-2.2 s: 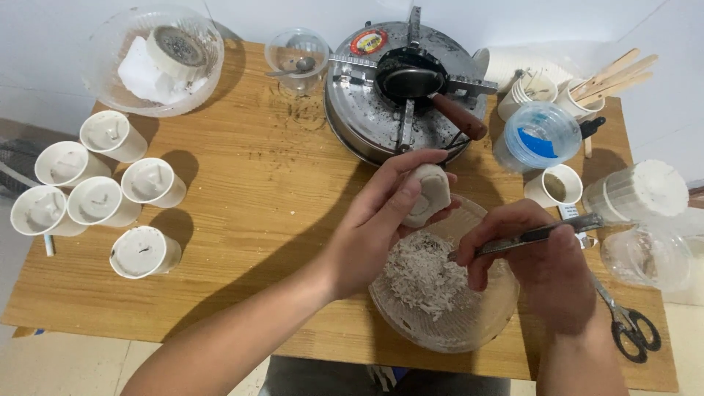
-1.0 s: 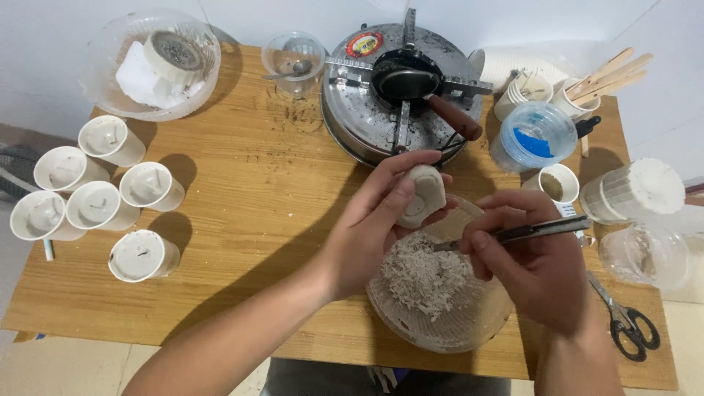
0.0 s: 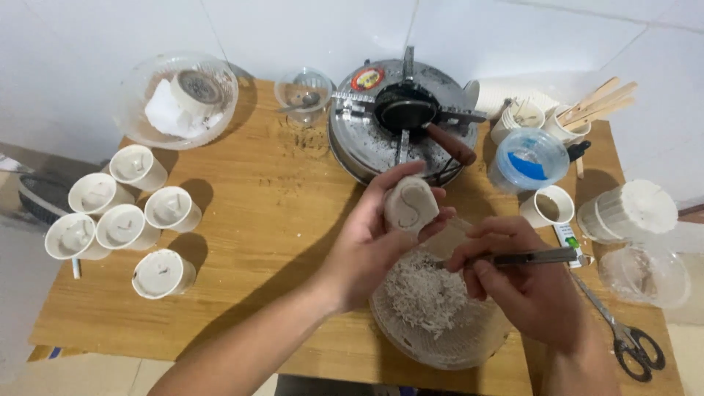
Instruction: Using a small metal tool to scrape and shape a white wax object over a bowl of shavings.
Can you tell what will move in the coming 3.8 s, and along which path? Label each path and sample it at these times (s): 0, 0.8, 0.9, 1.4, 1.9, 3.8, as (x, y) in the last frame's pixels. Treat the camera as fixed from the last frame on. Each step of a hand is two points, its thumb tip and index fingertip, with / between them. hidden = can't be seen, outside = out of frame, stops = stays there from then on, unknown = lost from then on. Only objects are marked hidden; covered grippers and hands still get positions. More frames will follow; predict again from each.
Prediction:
white wax piece: (411, 206) (416, 211) (417, 212) (418, 214) stops
slim metal craft knife: (508, 260) (515, 257) (512, 255) (554, 262) (532, 265) (527, 255)
left hand: (418, 236)/(420, 169) (427, 229)/(431, 179) (427, 227)/(434, 181) (401, 196)/(430, 171) (410, 205)/(432, 178) (416, 203)/(434, 190)
right hand: (481, 261)/(478, 236) (488, 257)/(478, 245) (488, 255)/(472, 246) (530, 259)/(533, 238) (504, 254)/(494, 251) (555, 228)/(535, 217)

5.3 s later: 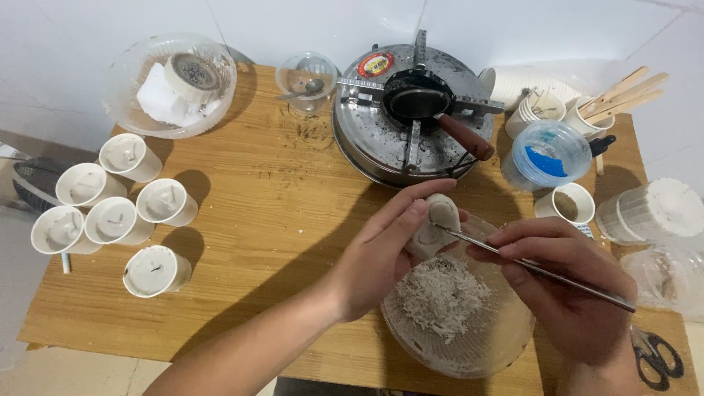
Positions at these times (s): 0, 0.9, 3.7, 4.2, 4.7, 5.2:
white wax piece: (435, 225) (431, 222) (423, 212) (424, 219) (435, 236) (439, 246)
slim metal craft knife: (528, 265) (528, 277) hidden (602, 257) (558, 271) (551, 278)
left hand: (418, 205)/(451, 185) (415, 203)/(445, 186) (417, 191)/(433, 175) (417, 200)/(436, 182) (424, 212)/(458, 201) (434, 224)/(462, 211)
right hand: (505, 263)/(503, 254) (510, 269)/(502, 262) (565, 222)/(540, 212) (591, 241)/(561, 231) (504, 260)/(497, 248) (488, 265)/(482, 252)

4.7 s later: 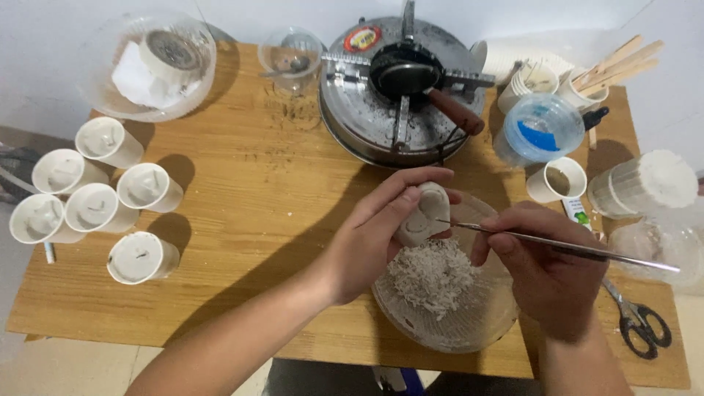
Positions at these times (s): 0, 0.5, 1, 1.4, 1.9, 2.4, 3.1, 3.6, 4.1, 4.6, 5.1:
white wax piece: (426, 213) (430, 223) (432, 225) (431, 222) (431, 220) (429, 215) (434, 224) stops
slim metal craft knife: (550, 244) (543, 251) (535, 259) (538, 264) (537, 271) (528, 281) (523, 288) (523, 281) (526, 276) (532, 272) (523, 277)
left hand: (414, 189)/(449, 177) (425, 201)/(454, 187) (428, 202)/(457, 189) (425, 201)/(453, 187) (423, 198)/(452, 185) (423, 195)/(449, 178) (427, 204)/(457, 186) stops
right hand: (495, 235)/(489, 223) (479, 240)/(473, 228) (471, 244)/(467, 233) (474, 248)/(468, 238) (474, 254)/(467, 242) (466, 255)/(465, 243) (462, 266)/(457, 254) (464, 261)/(460, 246) (473, 251)/(466, 238) (481, 248)/(471, 239) (469, 255)/(462, 241)

